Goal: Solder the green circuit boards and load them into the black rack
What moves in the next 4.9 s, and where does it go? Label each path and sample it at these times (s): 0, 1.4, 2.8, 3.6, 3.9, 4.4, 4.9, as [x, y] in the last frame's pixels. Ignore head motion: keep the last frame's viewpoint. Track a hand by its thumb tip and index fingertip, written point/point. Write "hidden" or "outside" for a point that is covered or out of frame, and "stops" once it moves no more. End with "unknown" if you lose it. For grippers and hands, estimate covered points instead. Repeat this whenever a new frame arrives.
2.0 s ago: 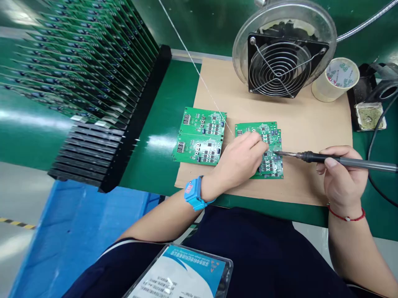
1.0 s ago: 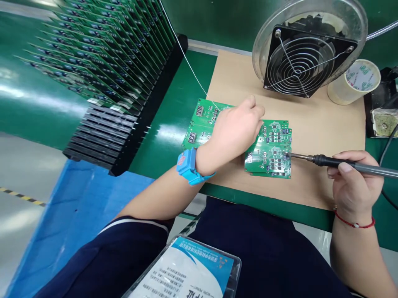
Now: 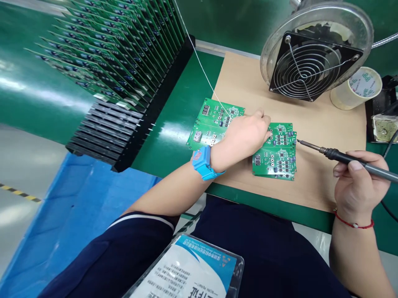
soldering iron: [349, 160] [345, 185] [343, 190] [344, 191] [345, 191] [352, 189] [353, 196]
solder wire: [203, 70] [211, 35] [222, 53] [229, 54] [229, 54] [226, 62] [229, 59]
green circuit board: [274, 149] [283, 153] [281, 153] [281, 153] [281, 153] [281, 153] [276, 149]
left hand: [266, 131]/[264, 126] [273, 138]/[274, 145] [276, 139]/[274, 145] [281, 144]/[275, 150] [281, 143]/[276, 149] [289, 178]/[291, 178] [285, 167]/[290, 163]
right hand: [348, 161]/[351, 156] [326, 176]/[332, 165] [322, 176]/[321, 170] [325, 179]/[324, 174] [327, 179]/[325, 174] [335, 178]/[336, 171] [338, 186]/[337, 179]

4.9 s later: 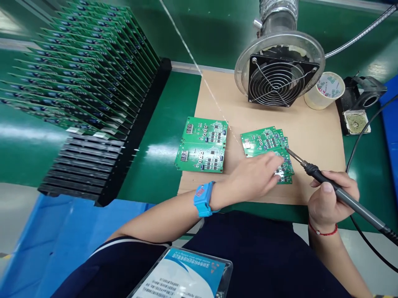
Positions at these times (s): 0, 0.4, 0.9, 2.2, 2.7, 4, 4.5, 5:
soldering iron: [336, 189] [329, 202] [327, 199] [331, 203] [332, 206] [335, 192] [341, 192] [332, 185]
solder wire: [204, 79] [215, 80] [210, 85] [216, 82] [219, 84] [196, 66] [162, 33] outside
green circuit board: [264, 155] [263, 155] [263, 155] [263, 155] [263, 155] [266, 153] [262, 157] [205, 143]
left hand: [274, 171]/[279, 166] [260, 156]/[265, 162] [266, 159]/[270, 164] [277, 163]/[282, 165] [272, 166]/[288, 164] [256, 144]/[248, 135] [251, 134]/[248, 132] [202, 120]/[196, 99]
right hand: [322, 182]/[321, 175] [316, 195]/[312, 190] [313, 193]/[312, 187] [318, 197]/[315, 191] [320, 201]/[316, 196] [323, 187]/[325, 179] [330, 186]/[330, 177] [323, 180]/[322, 172]

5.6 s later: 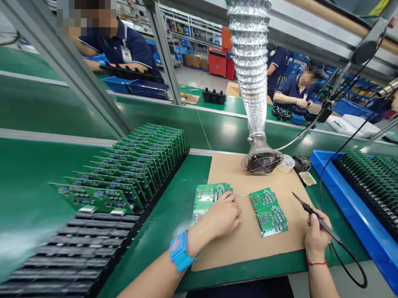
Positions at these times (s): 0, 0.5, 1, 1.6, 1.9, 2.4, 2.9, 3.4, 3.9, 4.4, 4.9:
soldering iron: [317, 218] [318, 221] [308, 213] [297, 205] [293, 214] [292, 208] [305, 196] [303, 199] stops
solder wire: [205, 137] [209, 140] [210, 141] [217, 146] [221, 151] [224, 152] [214, 149] [202, 166] [209, 166] stops
green circuit board: [267, 212] [267, 212] [269, 209] [265, 211] [263, 216] [259, 213] stops
left hand: [240, 218]/[234, 222] [244, 192]/[243, 189] [266, 196]/[266, 201] [262, 195]/[259, 192] [261, 197]/[262, 197] [269, 206]/[273, 211] [259, 203]/[259, 207] [242, 201]/[245, 201] [248, 199]/[251, 199] [250, 200]/[252, 201] [252, 202]/[255, 203]

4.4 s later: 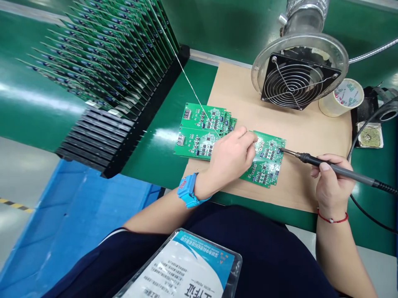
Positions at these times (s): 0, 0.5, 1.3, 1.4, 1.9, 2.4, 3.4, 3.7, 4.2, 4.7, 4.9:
soldering iron: [330, 166] [335, 167] [338, 170] [337, 171] [332, 173] [330, 173] [335, 169] [310, 182] [306, 181] stops
solder wire: [184, 72] [183, 70] [194, 59] [198, 63] [201, 81] [206, 84] [201, 77] [213, 67] [212, 78] [216, 77] [223, 77]
left hand: [248, 141]/[254, 143] [251, 145]/[256, 147] [260, 165]/[263, 166] [254, 159]/[258, 163] [249, 153]/[255, 157] [256, 154]/[259, 158] [244, 146]/[252, 151] [253, 134]/[259, 138] [257, 134]/[262, 137] [260, 138]/[263, 143] [261, 140]/[263, 145]
right hand: [319, 162]/[317, 159] [326, 163]/[323, 159] [330, 166]/[328, 163] [328, 167]/[325, 164] [320, 170]/[318, 168] [320, 170]/[317, 168] [321, 165]/[322, 159] [294, 175]/[302, 167] [289, 174]/[295, 168] [291, 178]/[297, 172] [290, 177]/[296, 172]

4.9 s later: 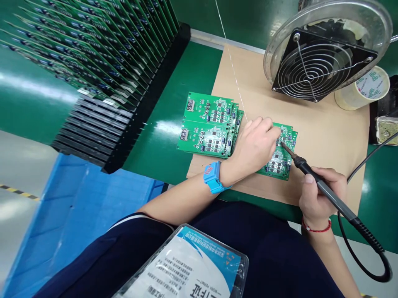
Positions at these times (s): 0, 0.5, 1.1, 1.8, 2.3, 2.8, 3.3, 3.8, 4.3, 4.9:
soldering iron: [322, 184] [322, 184] [324, 187] [321, 189] [329, 188] [336, 190] [334, 210] [328, 204] [330, 204] [332, 208]
solder wire: [231, 62] [230, 62] [219, 58] [232, 63] [210, 55] [208, 55] [226, 62] [232, 68] [238, 69] [239, 73]
left hand: [271, 134]/[272, 140] [271, 136]/[272, 141] [273, 135]/[273, 140] [277, 143]/[274, 147] [277, 150]/[275, 152] [277, 165]/[277, 161] [267, 152]/[279, 155] [272, 149]/[284, 149] [275, 150]/[284, 153] [275, 152]/[287, 150]
right hand: [303, 176]/[310, 170] [303, 176]/[309, 170] [305, 178]/[312, 172] [303, 179]/[308, 175] [311, 179]/[317, 175] [321, 181]/[327, 177] [317, 198]/[321, 194] [311, 193]/[317, 189] [310, 192]/[317, 188] [313, 196]/[317, 192]

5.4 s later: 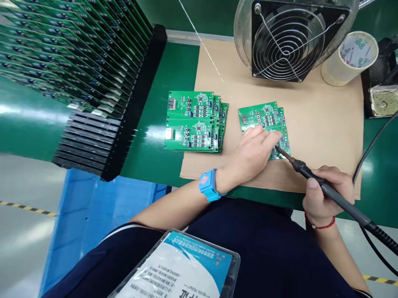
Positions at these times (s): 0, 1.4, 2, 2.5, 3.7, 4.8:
soldering iron: [326, 189] [328, 171] [328, 186] [328, 186] [347, 176] [331, 159]
solder wire: [211, 61] [169, 49] [178, 67] [189, 72] [153, 35] [177, 38]
green circuit board: [261, 132] [261, 131] [260, 133] [260, 133] [264, 133] [192, 121]
left hand: [269, 139]/[278, 140] [262, 153]/[265, 157] [252, 141]/[259, 144] [258, 143]/[262, 146] [248, 99]/[250, 101] [268, 158]/[269, 153]
right hand: [305, 179]/[309, 175] [309, 165]/[316, 154] [314, 181]/[313, 174] [315, 181]/[313, 174] [340, 175]/[344, 168] [309, 158]/[317, 136]

